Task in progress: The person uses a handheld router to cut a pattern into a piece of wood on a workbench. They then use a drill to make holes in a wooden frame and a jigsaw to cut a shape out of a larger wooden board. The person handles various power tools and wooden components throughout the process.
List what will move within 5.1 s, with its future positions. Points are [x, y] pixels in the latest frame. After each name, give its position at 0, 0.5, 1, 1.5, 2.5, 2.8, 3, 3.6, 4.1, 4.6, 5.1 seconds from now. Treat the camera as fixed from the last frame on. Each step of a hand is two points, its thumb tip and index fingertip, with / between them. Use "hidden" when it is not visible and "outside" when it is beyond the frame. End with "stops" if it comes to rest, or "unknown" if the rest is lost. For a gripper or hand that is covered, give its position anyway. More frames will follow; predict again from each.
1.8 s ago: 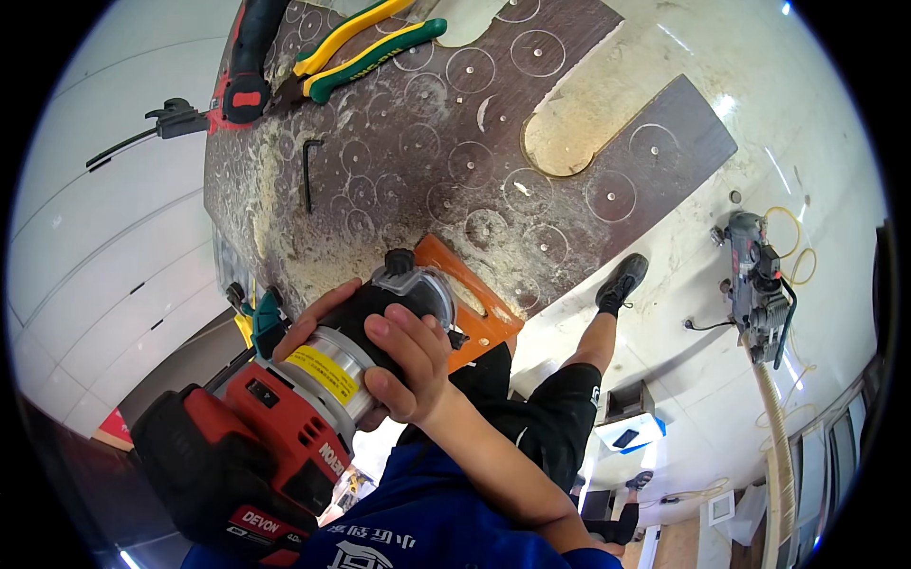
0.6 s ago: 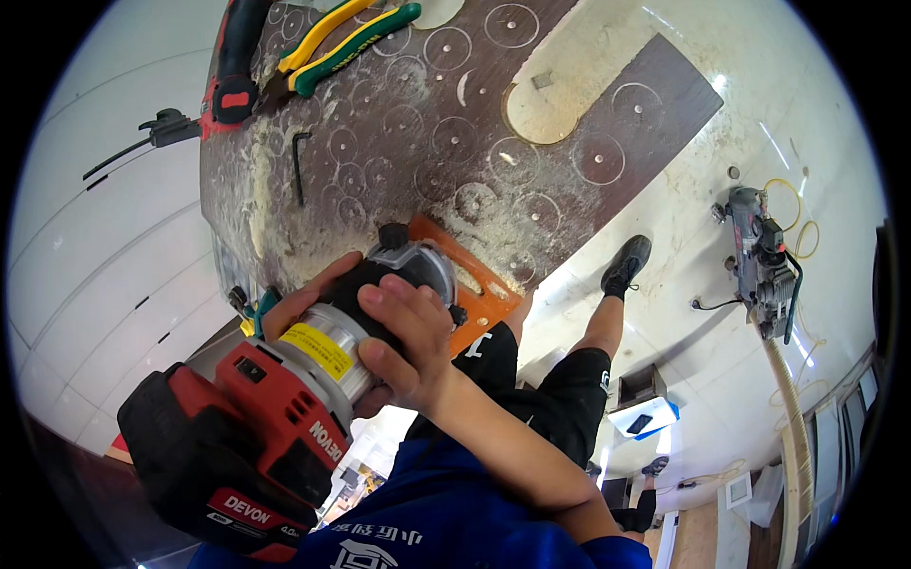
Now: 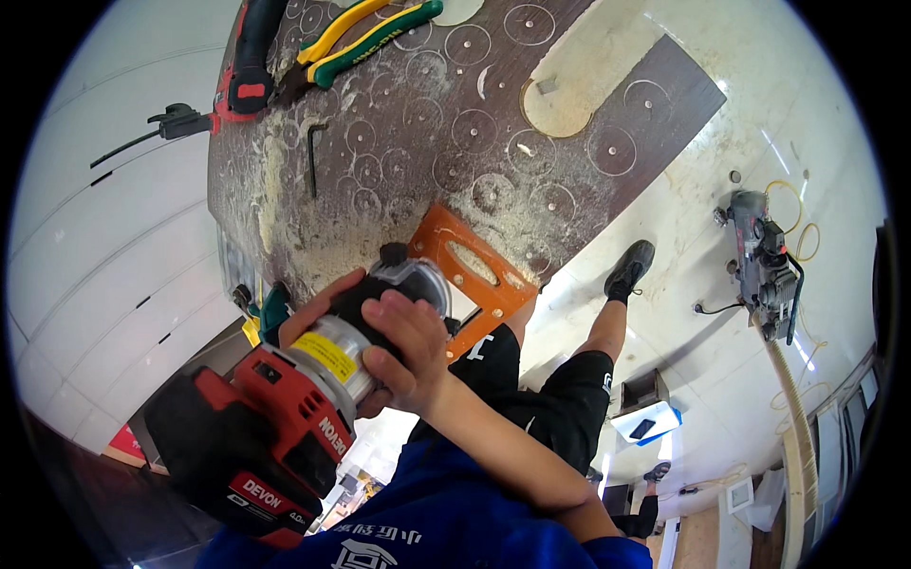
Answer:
red and black cordless trim router: [296, 395] [306, 411] [319, 416] [352, 441] [375, 450] [375, 447] [377, 445] [392, 451] [373, 434] [315, 390] [408, 298]
left hand: [379, 394]/[337, 284] [402, 420]/[330, 321] [403, 421]/[335, 327] [436, 441]/[369, 361] [457, 445]/[400, 366] [468, 440]/[406, 360] [474, 439]/[412, 355] [490, 441]/[420, 341] [468, 437]/[409, 332] [432, 392]/[396, 307] [448, 334]/[425, 271]
right hand: [361, 359]/[361, 345] [368, 379]/[371, 367] [370, 377]/[378, 364] [401, 411]/[410, 393] [428, 412]/[435, 407] [435, 407]/[444, 402] [438, 405]/[451, 400] [441, 398]/[460, 390] [437, 391]/[451, 378] [386, 344]/[389, 323] [403, 324]/[396, 276]

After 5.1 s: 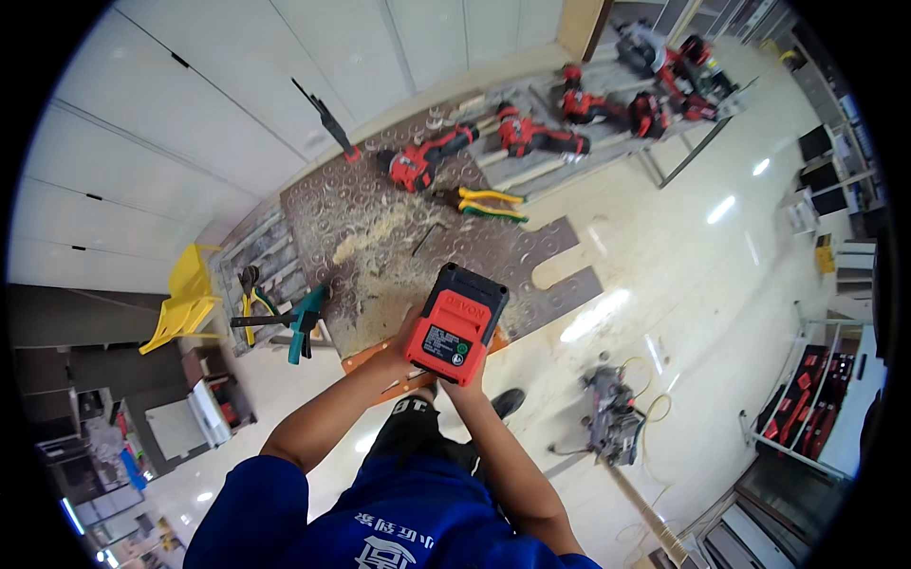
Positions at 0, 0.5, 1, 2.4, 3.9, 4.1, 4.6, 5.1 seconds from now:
red and black cordless trim router: [453, 327] [527, 310] [260, 403] [209, 251] [378, 249] [376, 254] [368, 252] [368, 252]
left hand: [471, 349]/[476, 316] [474, 363]/[474, 245] [268, 368]/[301, 222] [285, 304]/[268, 238] [368, 252]/[402, 230] [375, 260]/[419, 272] [334, 383]/[342, 379] [361, 388]/[370, 389]
right hand: [428, 345]/[452, 315] [433, 353]/[449, 267] [317, 373]/[261, 250] [223, 365]/[218, 213] [381, 303]/[402, 274] [385, 304]/[403, 277] [498, 437]/[501, 425] [491, 402]/[492, 391]

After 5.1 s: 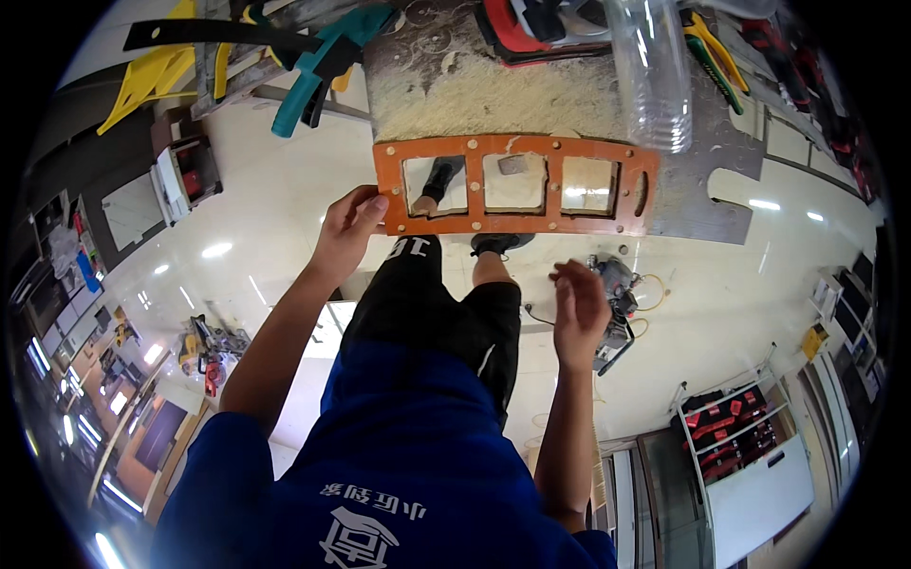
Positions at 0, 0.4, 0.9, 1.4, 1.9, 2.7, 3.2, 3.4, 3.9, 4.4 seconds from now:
left hand: [382, 193]/[391, 194] [388, 184]/[387, 170] [370, 200]/[344, 185] [609, 372]/[642, 315] [365, 240]/[400, 191] [417, 374]/[434, 313] [569, 374]/[547, 343] [596, 385]/[593, 356] [561, 437]/[561, 414] [531, 454]/[527, 439]
right hand: [562, 280]/[567, 264] [670, 260]/[673, 241] [732, 250]/[727, 230] [635, 281]/[627, 260] [367, 436]/[318, 397] [401, 379]/[356, 365] [655, 294]/[642, 290] [648, 315]/[633, 315] [608, 368]/[592, 367] [617, 312]/[608, 302]

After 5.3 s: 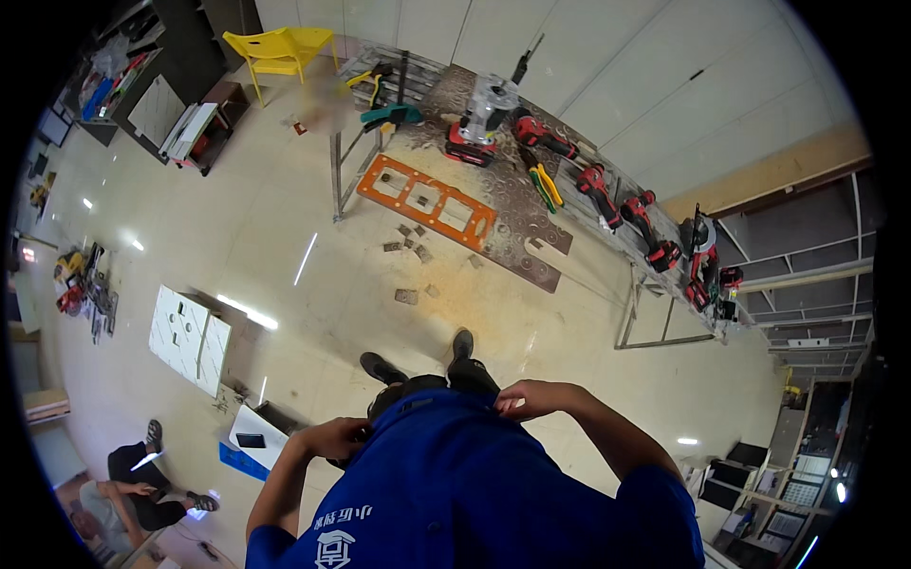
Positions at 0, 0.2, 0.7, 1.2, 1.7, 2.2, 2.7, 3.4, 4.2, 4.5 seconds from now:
red cordless drill: [596, 192] [596, 192] [596, 192] [596, 192] [596, 192] [596, 192] [596, 192] [596, 192] [609, 230] [523, 234]
left hand: [368, 450]/[375, 438] [393, 450]/[393, 433] [411, 456]/[410, 454] [427, 428]/[420, 437] [328, 444]/[324, 456] [263, 422]/[260, 429] [351, 257]/[349, 257] [330, 263]/[327, 262] [333, 297]/[331, 296] [392, 255]/[395, 248]
right hand: [504, 415]/[500, 414] [525, 411]/[518, 409] [575, 387]/[572, 388] [573, 381]/[569, 381] [550, 373]/[551, 380] [579, 343]/[579, 343] [455, 251]/[479, 202] [579, 212]/[600, 202] [582, 234]/[585, 234] [487, 243]/[489, 243]

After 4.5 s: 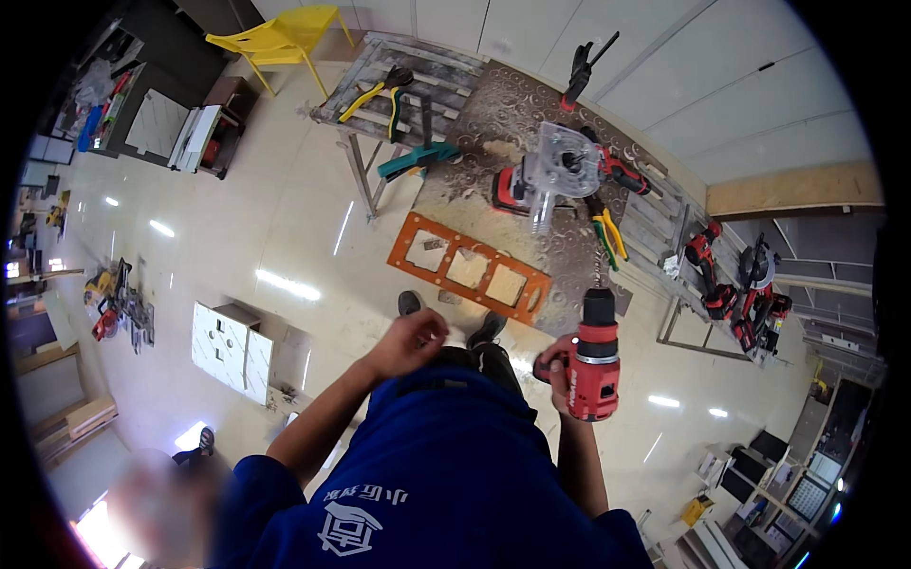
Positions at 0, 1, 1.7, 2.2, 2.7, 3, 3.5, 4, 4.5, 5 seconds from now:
red cordless drill: [588, 363] [534, 275] [431, 307] [318, 273] [324, 267] [341, 258] [356, 246] [360, 235] [355, 235] [351, 241]
left hand: [443, 342]/[446, 332] [386, 350]/[389, 304] [408, 333]/[412, 285] [337, 296]/[341, 276] [327, 294]/[328, 277] [339, 285]/[337, 273] [344, 270]/[343, 252] [358, 264]/[354, 241] [351, 265]/[348, 241] [347, 270]/[347, 245]
right hand: [548, 359]/[550, 355] [497, 286]/[494, 257] [386, 353]/[391, 320] [366, 377]/[368, 308] [543, 321]/[550, 299] [540, 328]/[546, 307] [533, 345]/[534, 336] [522, 324]/[518, 321] stops

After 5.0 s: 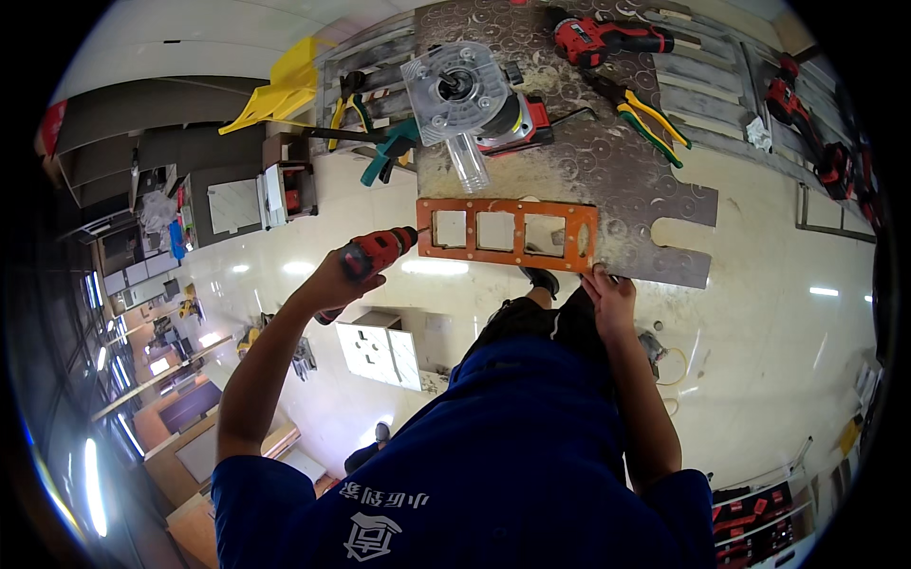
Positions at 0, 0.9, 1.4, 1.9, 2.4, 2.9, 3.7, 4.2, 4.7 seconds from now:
red cordless drill: [372, 256] [350, 332] [404, 317] [514, 276] [521, 276] [529, 282] [523, 269] [513, 277] [492, 308]
left hand: [380, 282]/[377, 257] [366, 347]/[369, 335] [416, 342]/[417, 322] [531, 303]/[522, 280] [539, 307]/[520, 280] [525, 311]/[530, 264] [524, 299]/[525, 258] [511, 312]/[508, 282] [507, 342]/[508, 314]
right hand: [598, 266]/[598, 261] [434, 230]/[434, 227] [539, 201]/[543, 191] [658, 198]/[661, 186] [692, 214]/[692, 210] [667, 240]/[663, 238] [664, 241]/[662, 239] [674, 256]/[690, 245] [563, 248]/[563, 242]

